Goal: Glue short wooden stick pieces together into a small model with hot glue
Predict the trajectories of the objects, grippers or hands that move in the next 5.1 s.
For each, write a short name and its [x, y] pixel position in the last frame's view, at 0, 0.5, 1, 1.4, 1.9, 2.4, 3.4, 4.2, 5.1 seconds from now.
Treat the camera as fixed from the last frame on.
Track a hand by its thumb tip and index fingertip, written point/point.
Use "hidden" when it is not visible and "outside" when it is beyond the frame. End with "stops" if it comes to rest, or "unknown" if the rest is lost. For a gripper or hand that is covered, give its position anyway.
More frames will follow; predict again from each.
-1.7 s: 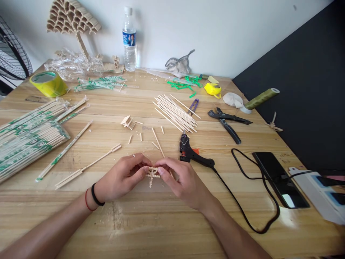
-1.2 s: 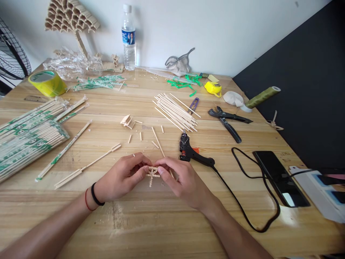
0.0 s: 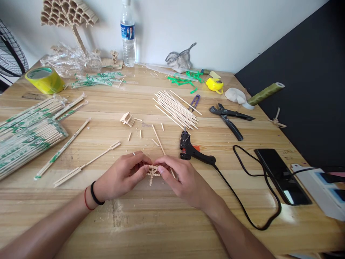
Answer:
right hand: [158, 166]/[153, 169] [158, 166]/[153, 168] [158, 167]/[152, 168] [159, 167]/[152, 168] [159, 167]/[152, 168] [159, 168]/[152, 168] [158, 167]/[153, 165] stops

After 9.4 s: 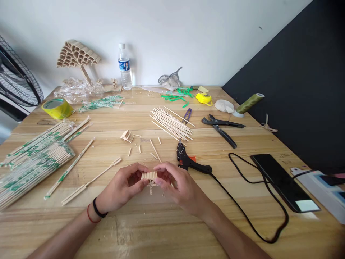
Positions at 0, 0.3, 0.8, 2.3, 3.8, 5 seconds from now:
left hand: [150, 179]/[151, 173] [150, 180]/[151, 174] [151, 181]/[151, 173] [153, 184]/[152, 179] [153, 181]/[148, 186] [153, 185]/[150, 183]
right hand: [155, 179]/[154, 174] [155, 180]/[153, 174] [156, 179]/[153, 174] [156, 178]/[155, 176] [158, 172]/[156, 177] [156, 177]/[152, 170]

